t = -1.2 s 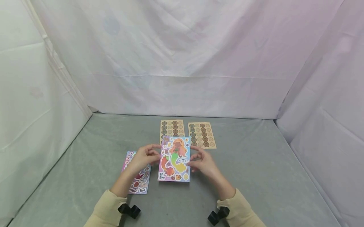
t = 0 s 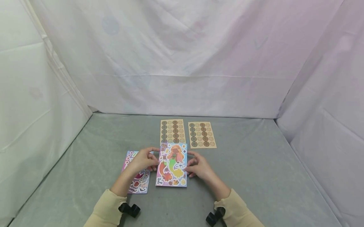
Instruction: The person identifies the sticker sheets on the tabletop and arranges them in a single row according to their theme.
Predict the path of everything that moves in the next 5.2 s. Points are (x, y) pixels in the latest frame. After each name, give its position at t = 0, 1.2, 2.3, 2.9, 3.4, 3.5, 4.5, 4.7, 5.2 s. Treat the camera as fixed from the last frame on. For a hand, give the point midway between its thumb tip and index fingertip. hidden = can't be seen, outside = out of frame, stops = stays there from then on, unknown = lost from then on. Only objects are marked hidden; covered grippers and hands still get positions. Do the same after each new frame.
orange-haired mermaid sticker sheet: (172, 164) (169, 169) stops
left hand: (160, 158) (158, 165) (159, 165) (159, 165) (160, 164) (160, 164) (162, 160) (163, 160) (167, 153)
right hand: (186, 163) (183, 167) (183, 168) (183, 168) (183, 167) (183, 167) (187, 163) (189, 160) (195, 155)

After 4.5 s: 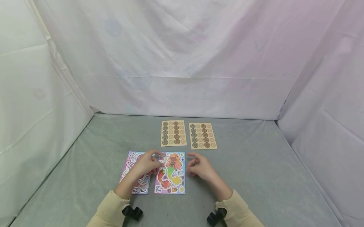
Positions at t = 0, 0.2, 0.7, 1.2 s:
left hand: (162, 161) (164, 161) (168, 154) (176, 150)
right hand: (188, 164) (190, 161) (196, 156) (204, 151)

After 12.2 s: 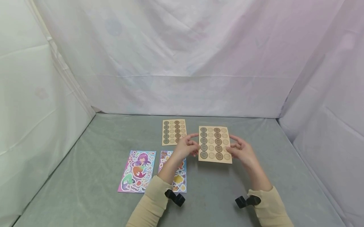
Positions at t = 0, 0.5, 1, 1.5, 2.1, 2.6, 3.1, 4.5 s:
tan sheet of round stickers: (214, 144) (216, 149) (217, 151) (218, 152) (219, 158) (219, 161) (219, 167) (220, 171)
left hand: (200, 141) (201, 145) (203, 148) (203, 149) (206, 154) (205, 158) (206, 164) (206, 168)
right hand: (229, 142) (231, 147) (232, 149) (232, 150) (233, 154) (232, 157) (232, 163) (232, 167)

